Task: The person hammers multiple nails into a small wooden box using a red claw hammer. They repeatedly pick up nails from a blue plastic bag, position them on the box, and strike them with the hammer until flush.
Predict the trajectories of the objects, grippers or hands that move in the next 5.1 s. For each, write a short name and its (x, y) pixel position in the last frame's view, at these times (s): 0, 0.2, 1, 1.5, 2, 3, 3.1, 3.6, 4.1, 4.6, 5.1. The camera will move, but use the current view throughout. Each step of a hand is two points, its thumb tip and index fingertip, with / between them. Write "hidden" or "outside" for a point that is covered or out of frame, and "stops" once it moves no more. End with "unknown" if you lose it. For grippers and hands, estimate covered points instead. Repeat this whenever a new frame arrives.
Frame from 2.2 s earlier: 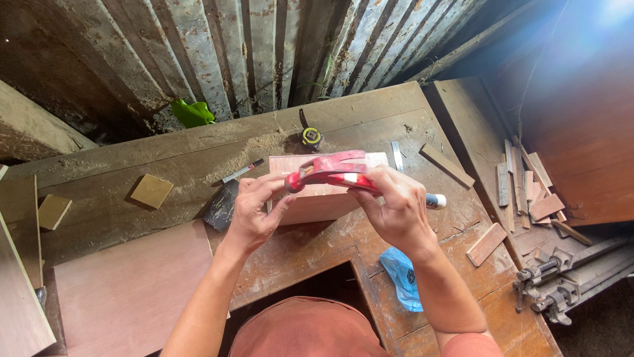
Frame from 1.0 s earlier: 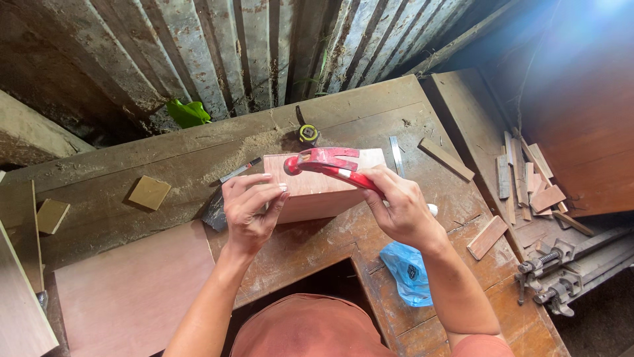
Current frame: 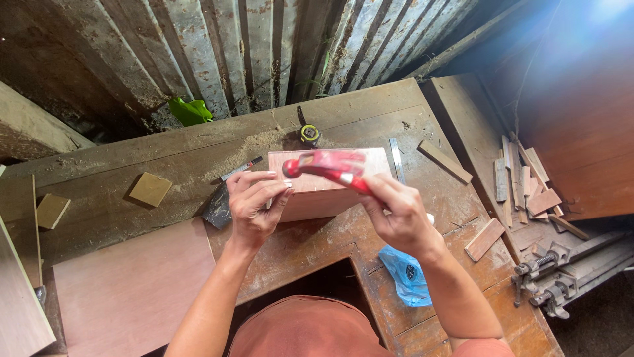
red claw hammer: (361, 185) (355, 188) (364, 183) (370, 179) (380, 170) (360, 195) (361, 195) (369, 184) (369, 192) (382, 189) (358, 200)
left hand: (292, 190)/(287, 187) (292, 191)/(287, 186) (293, 191)/(288, 187) (267, 176)/(275, 164) (278, 178)/(286, 168) stops
right hand: (359, 194)/(356, 177) (356, 198)/(353, 181) (361, 192)/(363, 176) (372, 194)/(370, 177) (386, 181)/(387, 163) (367, 207)/(363, 186) (370, 205)/(366, 185) (375, 197)/(375, 181) (375, 203)/(377, 186) (386, 198)/(389, 179) (359, 212)/(360, 188)

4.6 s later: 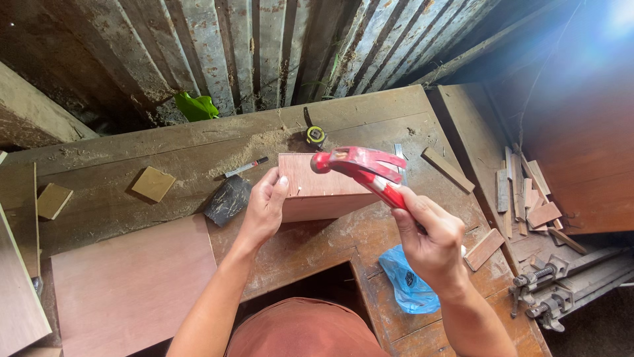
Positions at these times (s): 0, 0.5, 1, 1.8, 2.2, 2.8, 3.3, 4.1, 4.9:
red claw hammer: (391, 195) (366, 205) (365, 211) (382, 190) (361, 190) (401, 194) (392, 196) (376, 214) (362, 184)
left hand: (285, 179)/(296, 170) (286, 178)/(297, 169) (286, 178)/(298, 170) (284, 179)/(297, 172) (277, 187)/(294, 180) (278, 186)/(293, 179) (279, 186)/(294, 177) (275, 192)/(294, 178) (277, 187)/(293, 179)
right hand: (395, 205)/(399, 185) (367, 217)/(368, 193) (370, 222)/(371, 202) (384, 201)/(389, 183) (365, 200)/(368, 184) (406, 205)/(410, 185) (395, 205)/(400, 183) (381, 227)/(380, 204) (367, 193)/(368, 177)

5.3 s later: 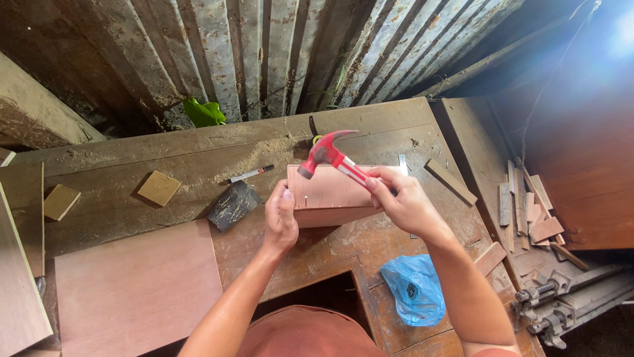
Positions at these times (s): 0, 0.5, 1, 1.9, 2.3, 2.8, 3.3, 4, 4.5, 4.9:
red claw hammer: (361, 178) (365, 180) (402, 203) (391, 203) (338, 140) (348, 146) (362, 172) (370, 194) (365, 165) (417, 149)
left hand: (287, 190)/(302, 186) (287, 190)/(292, 175) (317, 223)/(296, 168) (317, 235)/(318, 219) (292, 185)/(278, 154) (291, 188)/(287, 161) (290, 186)/(283, 157) (293, 187)/(285, 158) (292, 188)/(286, 160) (297, 185)/(290, 162)
right hand: (368, 182)/(359, 173) (370, 186)/(363, 176) (397, 220)/(397, 198) (385, 220)/(362, 197) (324, 154)/(313, 139) (336, 159)/(321, 150) (359, 193)/(342, 189) (369, 214)/(349, 202) (362, 180)/(346, 186) (430, 148)/(395, 160)

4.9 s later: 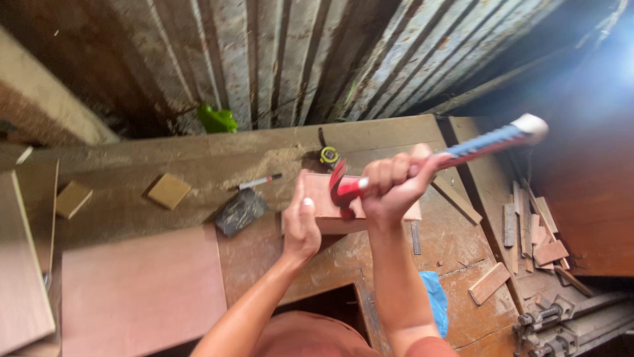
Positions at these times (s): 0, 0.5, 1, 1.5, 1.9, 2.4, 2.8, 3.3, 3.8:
red claw hammer: (426, 166) (432, 179) (424, 208) (420, 249) (420, 272) (409, 284) (395, 279) (396, 278) (394, 268)
left hand: (306, 195)/(300, 171) (309, 203)/(300, 173) (306, 198)/(312, 187) (311, 216)/(294, 180) (370, 285)/(372, 254) (388, 297)/(383, 286) (380, 292)/(371, 286) (380, 292)/(372, 286) (376, 288)/(368, 282)
right hand: (440, 165)/(404, 175) (445, 175)/(409, 183) (436, 207)/(403, 212) (425, 248)/(396, 248) (419, 266)/(395, 270) (404, 278)/(399, 279) (393, 301)/(388, 287) (393, 295)/(397, 295) (409, 296)/(410, 292)

